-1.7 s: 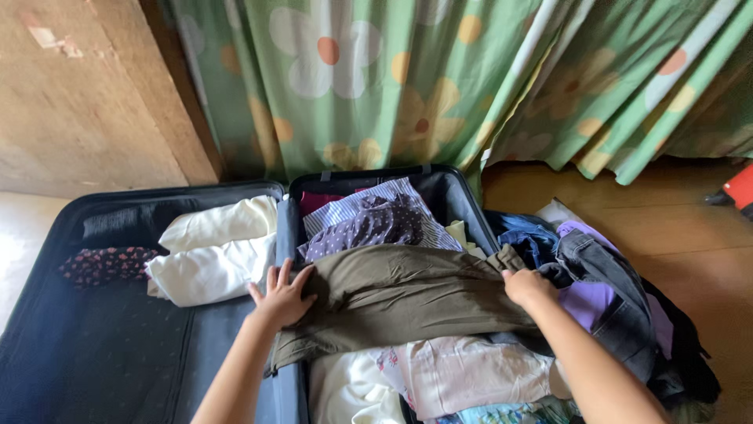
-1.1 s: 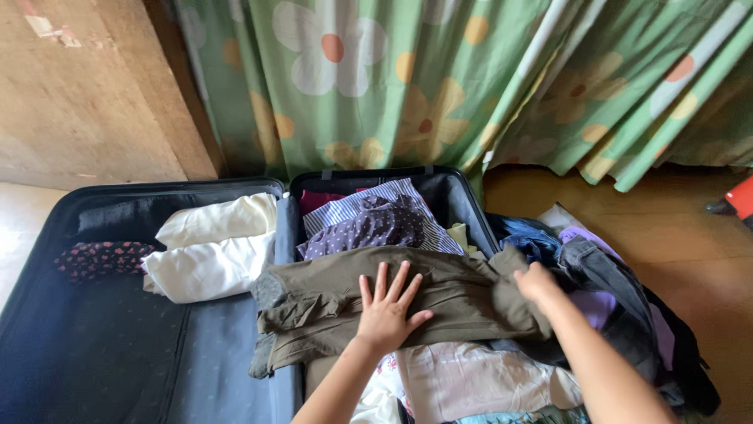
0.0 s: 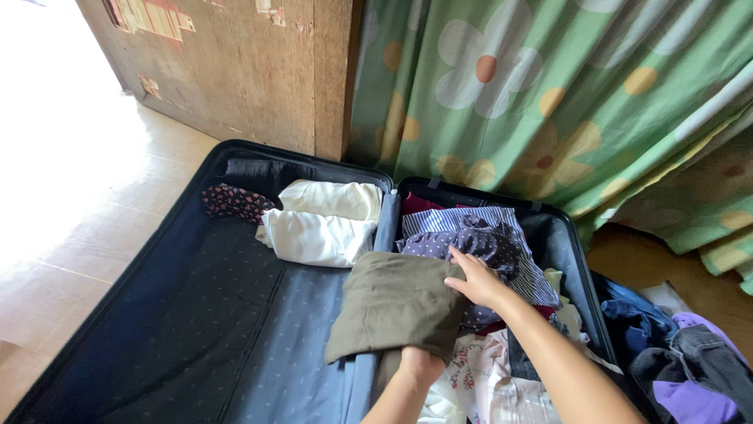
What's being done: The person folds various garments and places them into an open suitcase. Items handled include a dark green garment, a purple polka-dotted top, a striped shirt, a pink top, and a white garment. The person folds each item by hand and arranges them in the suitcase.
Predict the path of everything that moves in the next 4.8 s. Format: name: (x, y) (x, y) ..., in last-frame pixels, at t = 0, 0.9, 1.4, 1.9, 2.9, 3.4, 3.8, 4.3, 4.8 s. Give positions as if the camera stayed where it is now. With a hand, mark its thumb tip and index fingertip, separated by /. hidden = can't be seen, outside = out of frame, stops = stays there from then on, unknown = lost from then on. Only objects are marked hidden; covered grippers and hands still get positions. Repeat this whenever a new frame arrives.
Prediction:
dark olive green garment: (398, 306) (492, 226) (580, 215) (512, 318) (509, 320) (503, 313) (502, 313) (500, 304) (495, 304)
left hand: (418, 305)/(442, 291) (476, 122)/(505, 132) (534, 207)/(562, 219) (456, 303)/(479, 319) (474, 274)/(496, 249) (492, 373)/(457, 311) (467, 384)/(476, 350) (469, 381)/(474, 369) (490, 382)/(483, 374)
right hand: (449, 282)/(452, 250) (602, 147)/(590, 143) (679, 271)/(693, 239) (573, 387)/(560, 361) (546, 252)/(545, 247) (537, 397)/(535, 357) (561, 395)/(550, 377) (570, 370)/(566, 362) (558, 367)/(536, 359)

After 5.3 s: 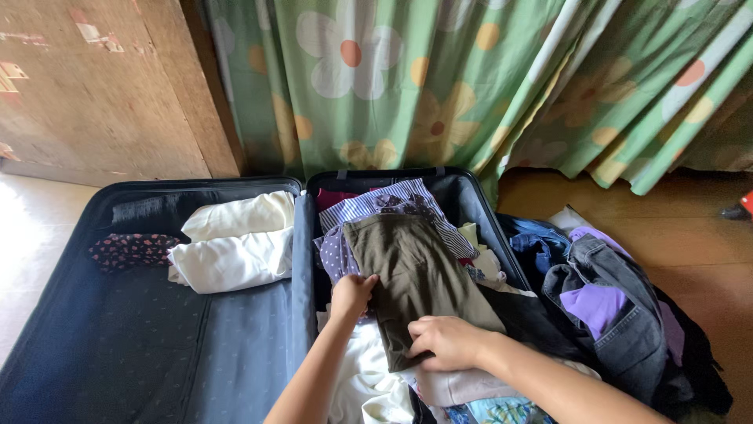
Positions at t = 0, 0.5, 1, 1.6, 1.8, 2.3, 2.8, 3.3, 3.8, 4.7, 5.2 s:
dark olive green garment: (412, 283) (413, 282) (409, 266) (398, 259) (398, 260) (390, 245) (397, 214) (312, 211) (202, 250) (105, 293) (126, 316)
left hand: (377, 277)/(370, 292) (408, 369)/(415, 329) (383, 318)/(387, 312) (390, 318)/(392, 291) (381, 303)/(378, 288) (383, 276)/(368, 252) (387, 219)/(376, 219) (311, 210)/(310, 201) (207, 262)/(233, 259) (120, 322)/(146, 321) (128, 310)/(130, 330)
right hand: (425, 368)/(413, 357) (474, 360)/(461, 336) (466, 295)/(460, 284) (438, 294)/(432, 284) (438, 279)/(433, 273) (421, 276)/(406, 249) (391, 232)/(403, 209) (326, 199)/(344, 194) (195, 262)/(232, 217) (144, 307)/(140, 269) (197, 282)/(200, 253)

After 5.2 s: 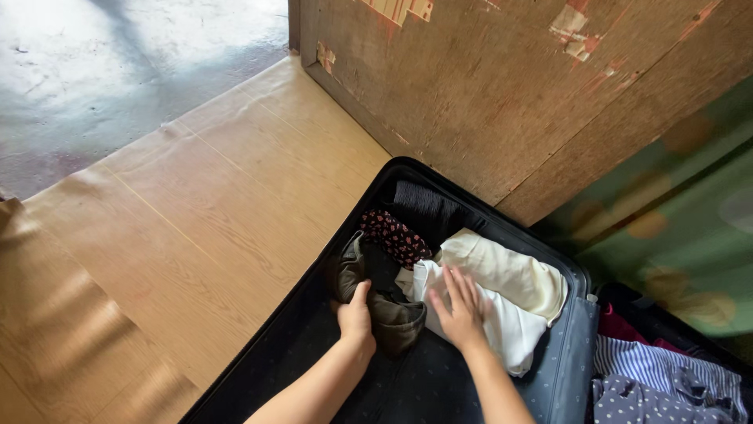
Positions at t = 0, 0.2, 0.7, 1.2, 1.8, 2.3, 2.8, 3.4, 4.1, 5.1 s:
dark olive green garment: (376, 300) (384, 296) (395, 268) (398, 261) (399, 241) (417, 255) stops
purple polka-dotted top: (665, 403) (665, 403) (665, 403) (665, 403) (665, 403) (665, 403) outside outside outside outside
left hand: (366, 281)/(344, 288) (374, 271)/(344, 285) (388, 249)/(377, 256) (420, 303)/(376, 252) (427, 274)/(384, 229) (412, 325)/(394, 259) outside/(536, 380) outside outside outside
right hand: (431, 295)/(446, 265) (438, 322)/(459, 289) (433, 331)/(458, 292) (433, 331)/(458, 292) (432, 329)/(457, 291) (437, 329)/(461, 287) outside outside outside outside

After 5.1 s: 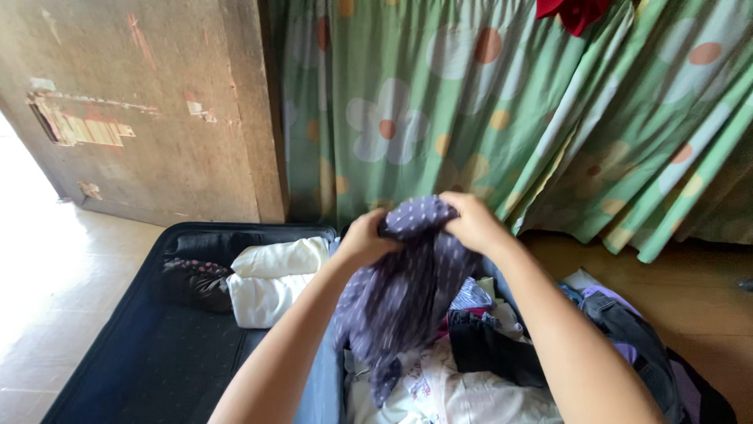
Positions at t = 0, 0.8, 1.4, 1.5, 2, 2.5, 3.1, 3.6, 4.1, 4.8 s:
purple polka-dotted top: (402, 289) (419, 330) (418, 333) (418, 333) (418, 350) (417, 336) (431, 295) (413, 293) (424, 310) (413, 286)
left hand: (403, 247)/(396, 217) (390, 318)/(388, 305) (375, 310)/(379, 308) (373, 305)/(379, 305) (406, 317)/(407, 318) (401, 278)/(404, 267) (393, 289)/(391, 280) (346, 255)/(345, 250) (353, 276)/(328, 260) (352, 248)/(354, 226)
right hand: (439, 222)/(428, 201) (446, 319)/(443, 303) (445, 344)/(439, 344) (454, 361)/(448, 362) (410, 347)/(400, 292) (414, 299)/(409, 260) (509, 193)/(509, 180) (510, 216)/(510, 211) (506, 221)/(502, 218) (519, 197)/(523, 196)

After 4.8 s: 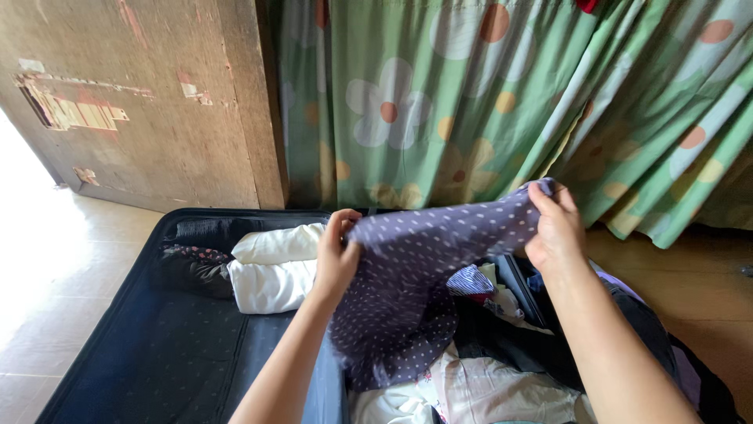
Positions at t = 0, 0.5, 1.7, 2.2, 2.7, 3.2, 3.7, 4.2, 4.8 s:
purple polka-dotted top: (418, 277) (391, 292) (404, 285) (401, 236) (427, 156) (406, 191) (438, 187) (437, 150) (463, 190)
left hand: (355, 237)/(357, 215) (453, 290)/(425, 247) (403, 157)/(395, 166) (413, 210)/(402, 174) (369, 128)/(375, 125) (355, 145)/(358, 136) (450, 243)/(427, 214) (371, 200)/(362, 191) (324, 193)/(328, 178)
right hand: (532, 186)/(536, 184) (463, 210)/(500, 174) (443, 178)/(430, 175) (472, 95)/(460, 76) unknown

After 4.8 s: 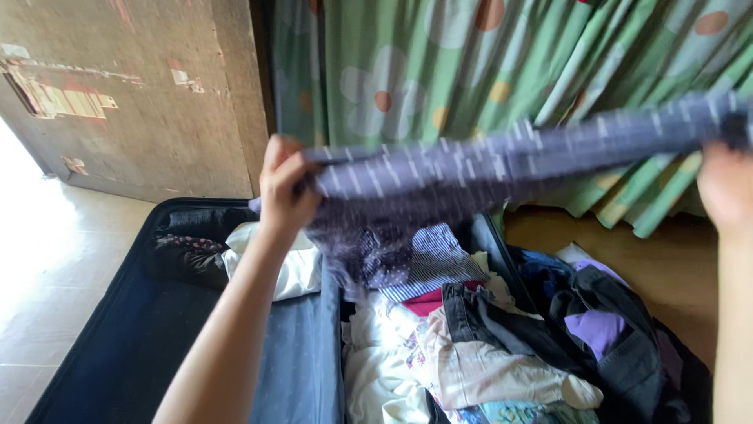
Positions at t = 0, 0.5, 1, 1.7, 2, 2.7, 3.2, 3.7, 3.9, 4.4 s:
purple polka-dotted top: (447, 183) (412, 307) (432, 314) (390, 273) (391, 270) (402, 295) (409, 295) (407, 292) (413, 297) (406, 291)
left hand: (313, 187)/(316, 171) (304, 299)/(310, 295) (439, 286)/(445, 257) (445, 323)/(451, 335) (437, 320)/(436, 338) (347, 275)/(341, 273) (349, 252)/(347, 238) (319, 234)/(315, 236) (386, 239)/(393, 229) (466, 379)/(431, 309)
right hand: (751, 126)/(746, 114) (624, 362)/(614, 357) outside (449, 309)/(415, 260) (452, 326)/(420, 308) (483, 359)/(452, 366) (483, 363)/(454, 365) (480, 355)/(454, 358) (478, 354)/(458, 357) (439, 328)/(427, 315)

